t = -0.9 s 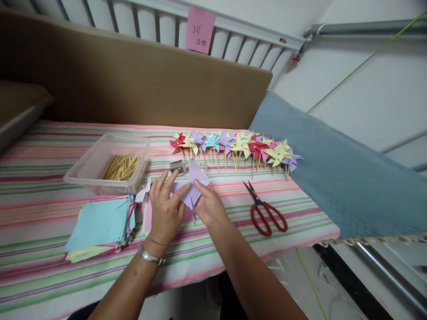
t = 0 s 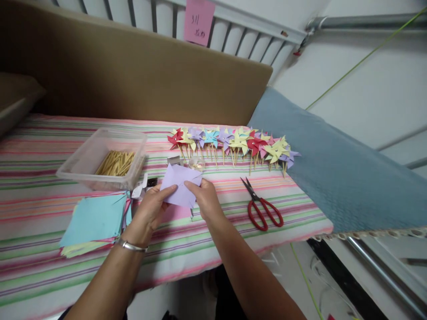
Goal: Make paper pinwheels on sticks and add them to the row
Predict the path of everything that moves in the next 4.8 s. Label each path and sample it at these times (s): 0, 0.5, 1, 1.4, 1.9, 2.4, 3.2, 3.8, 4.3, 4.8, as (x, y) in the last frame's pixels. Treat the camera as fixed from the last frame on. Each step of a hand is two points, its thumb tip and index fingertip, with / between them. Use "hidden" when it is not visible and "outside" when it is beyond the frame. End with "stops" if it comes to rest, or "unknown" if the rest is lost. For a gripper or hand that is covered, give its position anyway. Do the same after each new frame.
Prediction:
purple paper pinwheel: (181, 186) (173, 185) (162, 180) (165, 180) (173, 184) (172, 185) (181, 200) (180, 200) (183, 185) (170, 183)
left hand: (179, 186)/(179, 182) (173, 184)/(169, 180) (162, 181)/(160, 177) (166, 182)/(164, 178) (173, 186)/(172, 183) (175, 186)/(173, 184) (182, 201)/(180, 198) (182, 199)/(180, 197) (183, 188)/(182, 184) (168, 182)/(167, 180)
right hand: (184, 182)/(185, 181) (185, 182)/(187, 173) (176, 194)/(165, 193) (173, 196)/(169, 197) (177, 189)/(177, 191) (177, 187)/(178, 191) (182, 201)/(180, 178) (182, 202)/(179, 178) (183, 184)/(189, 170) (180, 185)/(188, 167)

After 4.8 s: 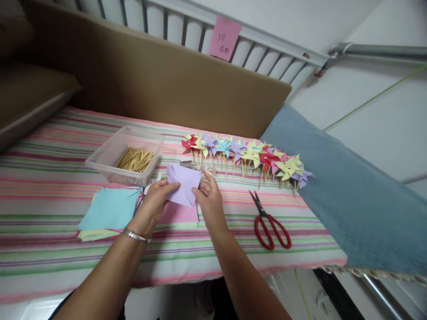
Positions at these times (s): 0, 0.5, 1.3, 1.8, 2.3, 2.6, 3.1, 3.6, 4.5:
purple paper pinwheel: (183, 185) (175, 181) (187, 187) (189, 188) (192, 201) (192, 204) (194, 205) (195, 201) (189, 190)
left hand: (183, 183)/(181, 182) (174, 181)/(173, 179) (189, 191)/(186, 189) (189, 193)/(186, 194) (191, 201)/(187, 202) (192, 203)/(188, 205) (191, 206)/(191, 208) (193, 201)/(189, 196) (191, 189)/(189, 186)
right hand: (193, 188)/(202, 172) (185, 200)/(179, 198) (189, 192)/(188, 194) (190, 194)/(189, 195) (200, 184)/(202, 176) (192, 196)/(192, 188) (193, 205)/(194, 200) (194, 200)/(195, 189) (194, 187)/(199, 179)

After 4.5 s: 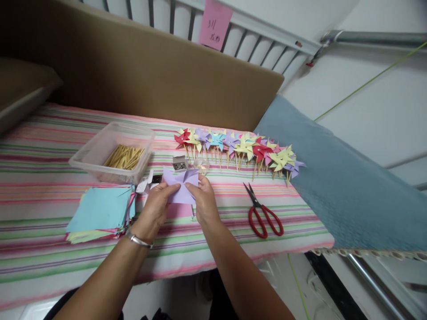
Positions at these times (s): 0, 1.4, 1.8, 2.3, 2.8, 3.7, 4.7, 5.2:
purple paper pinwheel: (181, 186) (172, 182) (173, 183) (177, 186) (178, 188) (186, 197) (185, 187) (179, 189)
left hand: (183, 184)/(181, 182) (174, 181)/(172, 181) (177, 183)/(174, 182) (182, 187)/(180, 187) (183, 189)/(180, 189) (188, 205)/(187, 206) (188, 189)/(188, 185) (181, 187)/(178, 186)
right hand: (187, 183)/(191, 174) (188, 190)/(181, 189) (181, 193)/(179, 193) (182, 188)/(182, 192) (184, 189)/(184, 193) (191, 203)/(183, 180) (188, 187)/(192, 175) (185, 191)/(190, 174)

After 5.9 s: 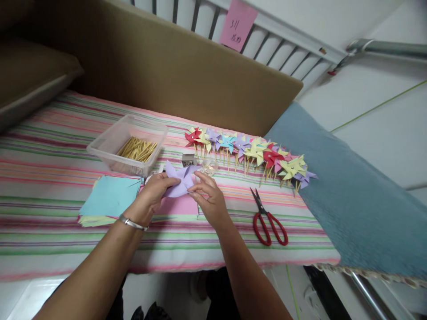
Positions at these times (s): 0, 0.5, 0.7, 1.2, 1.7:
purple paper pinwheel: (181, 180) (187, 186) stops
left hand: (185, 180)/(181, 180) (191, 188)/(188, 187) stops

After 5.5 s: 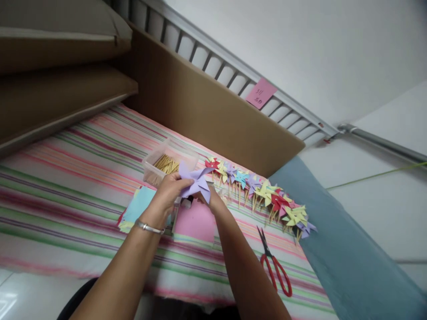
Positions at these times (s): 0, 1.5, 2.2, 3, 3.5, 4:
purple paper pinwheel: (195, 181) (225, 210) (226, 211) (225, 212) stops
left hand: (197, 181)/(195, 179) (228, 210)/(225, 205) (229, 212)/(227, 208) (229, 213)/(226, 208) (230, 215)/(228, 210) (233, 218)/(229, 211)
right hand: (193, 188)/(195, 192) (226, 215)/(226, 217) (229, 217)/(228, 218) (230, 218)/(229, 218) (231, 216)/(232, 220) (230, 218)/(233, 221)

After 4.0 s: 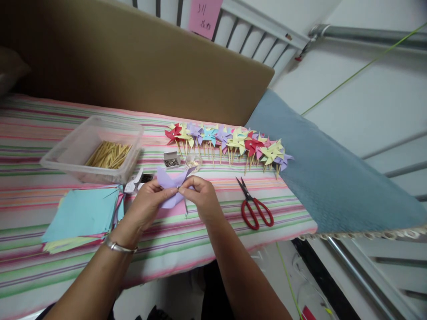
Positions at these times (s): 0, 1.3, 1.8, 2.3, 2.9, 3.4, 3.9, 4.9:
purple paper pinwheel: (175, 187) (173, 188) (174, 185) (174, 185) (175, 186) (167, 182) (180, 184) (160, 177)
small white-headed pin: (178, 188) (177, 190) (176, 187) (175, 185) (176, 185) hidden hidden (160, 176)
left hand: (179, 188)/(178, 182) (179, 190)/(178, 184) (176, 187)/(174, 181) (177, 186)/(173, 180) (178, 188)/(176, 183) (169, 183)/(168, 185) (173, 192)/(181, 188) (161, 178)/(157, 176)
right hand: (179, 189)/(183, 191) (179, 191)/(184, 191) (177, 188)/(180, 188) (177, 184)/(186, 171) (179, 188)/(181, 174) (188, 179)/(187, 179) (177, 185)/(179, 191) (176, 187)/(172, 184)

